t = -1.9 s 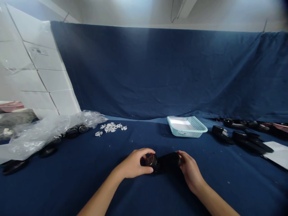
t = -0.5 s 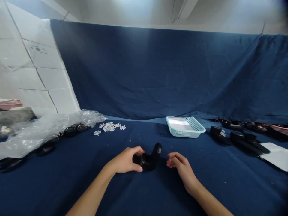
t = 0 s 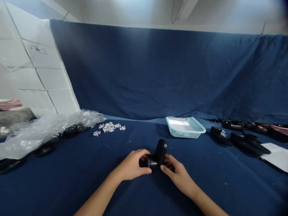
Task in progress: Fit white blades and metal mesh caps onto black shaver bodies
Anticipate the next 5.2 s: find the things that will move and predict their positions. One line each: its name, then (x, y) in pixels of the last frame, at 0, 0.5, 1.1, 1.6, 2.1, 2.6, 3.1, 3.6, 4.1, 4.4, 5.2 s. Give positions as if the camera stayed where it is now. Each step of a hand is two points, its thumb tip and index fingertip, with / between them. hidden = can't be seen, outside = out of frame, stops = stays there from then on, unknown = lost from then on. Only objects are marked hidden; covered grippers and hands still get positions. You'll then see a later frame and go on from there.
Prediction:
black shaver with metal mesh cap: (157, 157) (159, 159) (162, 155) (162, 156) (162, 156) (162, 157) (161, 157) (162, 158) (164, 154) (165, 152) (167, 156)
left hand: (150, 172)/(152, 157) (151, 177)/(154, 158) (152, 172)/(155, 154) (153, 169)/(156, 153) (152, 169)/(156, 153) (153, 168)/(157, 152) (153, 168)/(156, 152) (152, 169)/(157, 152) (150, 162)/(157, 151) (154, 164)/(164, 158) (154, 165)/(165, 158)
right hand: (162, 166)/(160, 157) (162, 170)/(161, 157) (168, 161)/(172, 148) (170, 159)/(173, 149) (174, 159)/(172, 151) (173, 158)/(172, 151) (174, 157)/(173, 152) (178, 154)/(176, 155) (177, 152)/(176, 153) (180, 152)/(176, 152) (176, 151)/(172, 154)

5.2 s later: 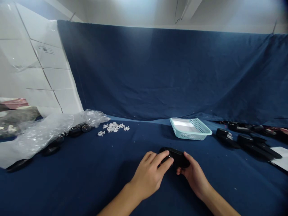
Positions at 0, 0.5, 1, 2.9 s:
black shaver with metal mesh cap: (174, 158) (173, 159) (171, 159) (156, 157)
left hand: (162, 167)/(173, 160) (159, 165)/(168, 155) (156, 167)/(164, 152) (146, 143)/(153, 152)
right hand: (183, 153)/(178, 156) (183, 152)/(179, 158) (181, 153)/(179, 159) (170, 172)/(164, 162)

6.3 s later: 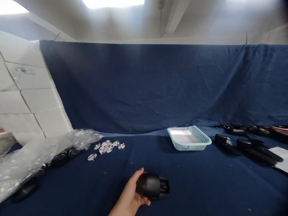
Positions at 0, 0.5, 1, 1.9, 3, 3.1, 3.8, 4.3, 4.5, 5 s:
black shaver with metal mesh cap: (152, 186) (155, 186) (157, 188) (171, 191) (157, 179) (157, 180) (162, 179) (172, 187) (174, 189) (176, 187)
left hand: (143, 168)/(148, 177) (146, 168)/(151, 176) (148, 170)/(152, 176) outside/(173, 186) (151, 194)/(155, 167) (153, 193)/(156, 169) (157, 182)/(159, 175) (164, 185)/(165, 180) (168, 192)/(168, 182) (162, 187)/(168, 182)

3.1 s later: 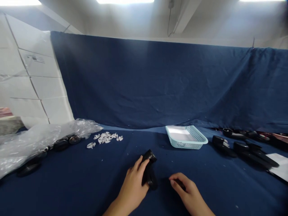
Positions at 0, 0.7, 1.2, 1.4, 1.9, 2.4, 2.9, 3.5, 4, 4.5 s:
black shaver with metal mesh cap: (149, 170) (155, 169) (162, 176) (164, 178) (166, 177) (165, 178) (169, 182) (172, 192) (174, 198) (180, 205)
left hand: (145, 181)/(149, 160) (149, 171)/(152, 166) (155, 173)/(157, 170) (158, 180)/(159, 172) (153, 176)/(160, 172) (154, 177)/(160, 166) (163, 207)/(164, 171) (167, 215)/(170, 178) outside/(169, 177) outside/(173, 180)
right hand: (171, 179)/(169, 181) (172, 179)/(170, 177) (177, 176)/(175, 162) (177, 179)/(176, 161) (178, 183)/(181, 160) (176, 182)/(181, 161) (178, 187)/(172, 170) (186, 168)/(169, 171) (189, 176)/(173, 179) (190, 178)/(180, 184)

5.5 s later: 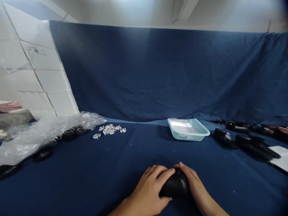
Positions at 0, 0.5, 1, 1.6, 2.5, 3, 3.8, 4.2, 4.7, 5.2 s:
black shaver with metal mesh cap: (175, 183) (176, 183) (176, 184) (172, 176) (171, 173) (170, 178) (168, 179) (168, 179) (167, 177) (165, 173)
left hand: (169, 201)/(177, 172) (176, 211)/(177, 171) (175, 203)/(177, 172) (169, 190)/(170, 175) (166, 187)/(165, 174) (166, 191)/(166, 168) (163, 192)/(167, 167) (163, 189)/(167, 167) (160, 188)/(164, 164) (156, 183)/(158, 161)
right hand: (181, 163)/(174, 167) (181, 164)/(176, 166) (182, 163)/(176, 167) (178, 167)/(174, 159) (170, 181)/(169, 167) (168, 188)/(168, 165) (173, 191)/(167, 169) (172, 191)/(166, 169) (173, 190)/(167, 166) (173, 188)/(168, 165)

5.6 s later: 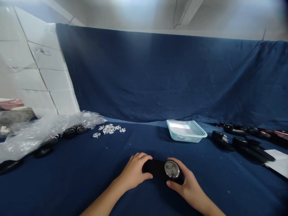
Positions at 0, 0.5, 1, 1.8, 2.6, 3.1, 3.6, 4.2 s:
black shaver with metal mesh cap: (162, 170) (163, 167) (184, 182) (169, 180) (164, 185) stops
left hand: (151, 178)/(154, 160) (155, 179)/(156, 160) (168, 186)/(165, 173) (168, 191)/(165, 170) (173, 205)/(166, 172) (170, 212)/(168, 176) (171, 207)/(168, 174) (170, 213)/(167, 172)
right hand: (170, 181)/(168, 159) (173, 177)/(172, 155) (182, 157)/(171, 164) (170, 170)/(166, 164) (168, 173)/(163, 179) (166, 176)/(159, 179) (166, 171)/(157, 178) (168, 173)/(160, 177)

